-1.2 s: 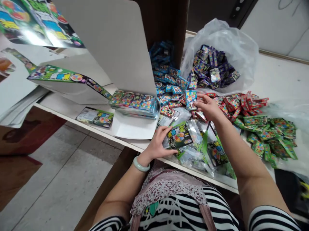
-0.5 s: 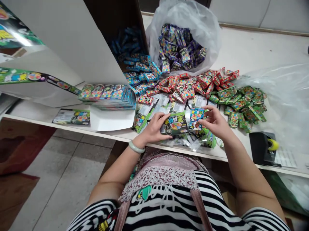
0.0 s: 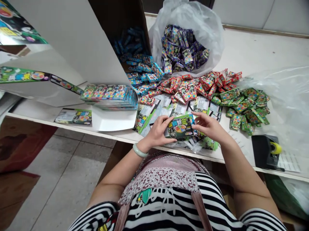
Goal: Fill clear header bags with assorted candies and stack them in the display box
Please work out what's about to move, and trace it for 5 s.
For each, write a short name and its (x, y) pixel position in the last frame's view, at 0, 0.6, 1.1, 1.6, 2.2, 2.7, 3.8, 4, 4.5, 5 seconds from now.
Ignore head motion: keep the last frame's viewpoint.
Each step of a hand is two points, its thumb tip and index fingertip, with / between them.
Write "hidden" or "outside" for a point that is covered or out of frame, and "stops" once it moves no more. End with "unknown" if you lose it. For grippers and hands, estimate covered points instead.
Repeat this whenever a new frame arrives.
clear header bag with black and green card: (180, 127) (181, 139) (178, 148) (180, 148) (181, 148) (178, 148) (191, 145) (195, 146) (196, 148) (183, 151)
blue candy packet: (192, 124) (187, 122) (182, 134) (183, 131) (185, 133) (184, 135) hidden hidden hidden hidden
left hand: (176, 141)/(174, 116) (181, 134)/(178, 125) (180, 146)/(180, 129) (177, 137)/(176, 129) (181, 134)/(180, 133) (181, 134)/(179, 136) (179, 131)/(179, 129) (180, 130)/(180, 128) (184, 132)/(183, 130) (184, 134)/(183, 134)
right hand: (191, 126)/(190, 114) (191, 131)/(189, 122) (186, 140)/(185, 136) (192, 139)/(198, 131) (189, 136)/(193, 134) (187, 137)/(191, 139) (234, 141)/(232, 137) (249, 146)/(247, 144) (248, 144)/(247, 146) (185, 133)/(190, 134)

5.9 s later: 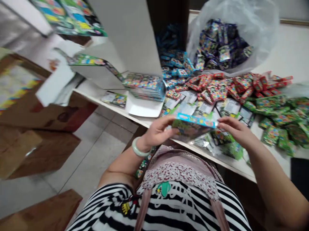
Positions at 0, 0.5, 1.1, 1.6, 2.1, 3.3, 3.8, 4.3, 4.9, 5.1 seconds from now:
clear header bag with black and green card: (194, 125) (137, 80) (141, 78) stops
clear header bag with black and green card: hidden (216, 126) (225, 133) (216, 132) (210, 127) (206, 121) (205, 126) (208, 136) (204, 145) (203, 146)
left hand: (174, 129)/(176, 120) (143, 88)/(146, 81) (198, 134)/(204, 124) (212, 124)/(211, 126) (206, 123)/(208, 125) (199, 114)/(200, 111) (200, 135)/(201, 131) (204, 126)/(205, 116) (202, 131)/(203, 127) (204, 127)/(202, 129)
right hand: (217, 125)/(216, 123) (211, 130)/(219, 119) (231, 129)/(234, 130) (239, 127)/(239, 124) (221, 122)/(223, 113) (208, 128)/(209, 119) (213, 131)/(217, 134) (214, 141)/(214, 137) (220, 139)/(216, 133) (220, 136)/(219, 131)

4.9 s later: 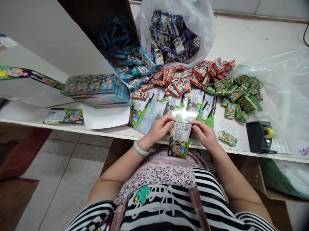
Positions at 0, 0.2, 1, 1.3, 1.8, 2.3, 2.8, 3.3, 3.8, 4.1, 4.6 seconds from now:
clear header bag with black and green card: (180, 139) (179, 139) (177, 139) (176, 140) (179, 140) (183, 137) (184, 138) (182, 139) (181, 139) (183, 139) (173, 112)
left hand: (174, 125)/(176, 122) (174, 122)/(174, 124) (177, 121)/(173, 120) (174, 126)/(173, 126) (177, 126)/(177, 126) (177, 121)/(175, 121) (179, 122)/(177, 121) (181, 124)/(180, 125) (184, 124)/(180, 123) (184, 127)/(185, 121) (161, 109)/(156, 103)
right hand: (192, 128)/(188, 124) (191, 125)/(190, 121) (184, 123)/(187, 123) (184, 127)/(186, 127) (190, 128)/(190, 128) (229, 125)/(227, 122) (239, 129)/(240, 132) (185, 121)/(189, 123) (184, 120)/(187, 119) (184, 122)/(185, 122) (246, 105)/(249, 103)

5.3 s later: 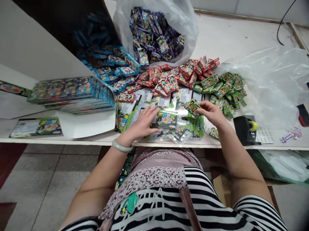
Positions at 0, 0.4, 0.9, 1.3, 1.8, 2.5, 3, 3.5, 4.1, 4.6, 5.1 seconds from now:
clear header bag with black and green card: (164, 119) (164, 118) (162, 118) (161, 119) (163, 126) (155, 118) (149, 117) (153, 120) (157, 124) (157, 123) (161, 122)
green candy packet: (193, 108) (191, 113) (190, 115) (186, 119) (180, 124) hidden hidden hidden hidden hidden hidden
red candy packet: hidden hidden hidden hidden hidden (171, 87) (172, 93) (180, 113) (176, 120) (176, 120) (173, 119)
left hand: (160, 129)/(159, 110) (162, 128)/(166, 109) (161, 130)/(162, 107) (160, 132)/(161, 109) (162, 138)/(164, 113) (158, 132)/(152, 108) (152, 131)/(144, 107) (154, 133)/(150, 110) (157, 137)/(156, 112) (157, 137)/(156, 111) (161, 136)/(159, 111)
right hand: (196, 111)/(197, 107) (200, 114)/(194, 111) (188, 126)/(186, 109) (186, 131)/(178, 112) (183, 133)/(175, 119) (172, 93)/(173, 91) (171, 89)/(175, 92) (180, 112)/(183, 102) (181, 126)/(170, 115) (183, 127)/(169, 117) (175, 128)/(166, 109)

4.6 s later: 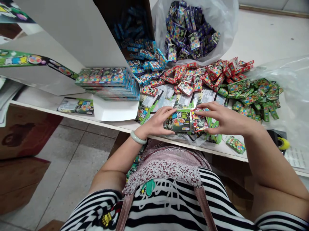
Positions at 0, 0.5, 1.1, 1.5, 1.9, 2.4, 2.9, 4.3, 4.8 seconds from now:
clear header bag with black and green card: (177, 121) (181, 120) (171, 112) (166, 109) (168, 112) (175, 116) (177, 117) (166, 114) (172, 119)
purple candy packet: (194, 41) (194, 41) (194, 41) (194, 42) (201, 102) (204, 109) (206, 125) (174, 108) hidden
left hand: (175, 134)/(179, 109) (178, 134)/(181, 109) (172, 126)/(167, 99) (166, 122)/(162, 96) (169, 125)/(166, 101) (176, 128)/(175, 104) (176, 130)/(178, 107) (168, 126)/(163, 105) (172, 130)/(169, 108)
right hand: (205, 130)/(192, 116) (195, 128)/(190, 108) (194, 55)/(196, 51) (194, 43)/(197, 43) (210, 103)/(206, 102) (202, 113)/(205, 100) (208, 136)/(197, 118) (178, 108)/(174, 98) (180, 113)/(179, 101)

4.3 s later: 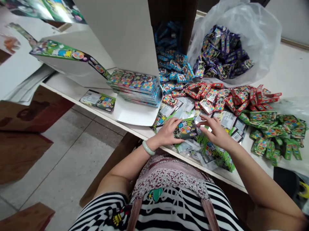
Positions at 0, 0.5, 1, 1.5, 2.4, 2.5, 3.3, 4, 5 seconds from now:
clear header bag with black and green card: (184, 129) (190, 136) (182, 127) (176, 125) (196, 134) (197, 135) (204, 140) (206, 160) (209, 165)
blue candy packet: hidden (190, 74) (190, 68) (199, 87) (231, 145) (238, 144) (233, 150) (221, 149) (227, 157)
left hand: (184, 142)/(184, 119) (187, 146)/(189, 124) (183, 145)/(181, 116) (177, 140)/(175, 115) (194, 148)/(197, 124) (195, 149)/(199, 126) (200, 155)/(204, 129) (202, 154)/(202, 136) (212, 150)/(210, 147)
right hand: (200, 128)/(198, 116) (201, 133)/(201, 119) (188, 77)/(190, 71) (200, 89)/(202, 90) (223, 149)/(229, 135) (226, 150)/(231, 135) (216, 157)/(221, 135) (221, 154)/(230, 149) (221, 153)/(223, 152)

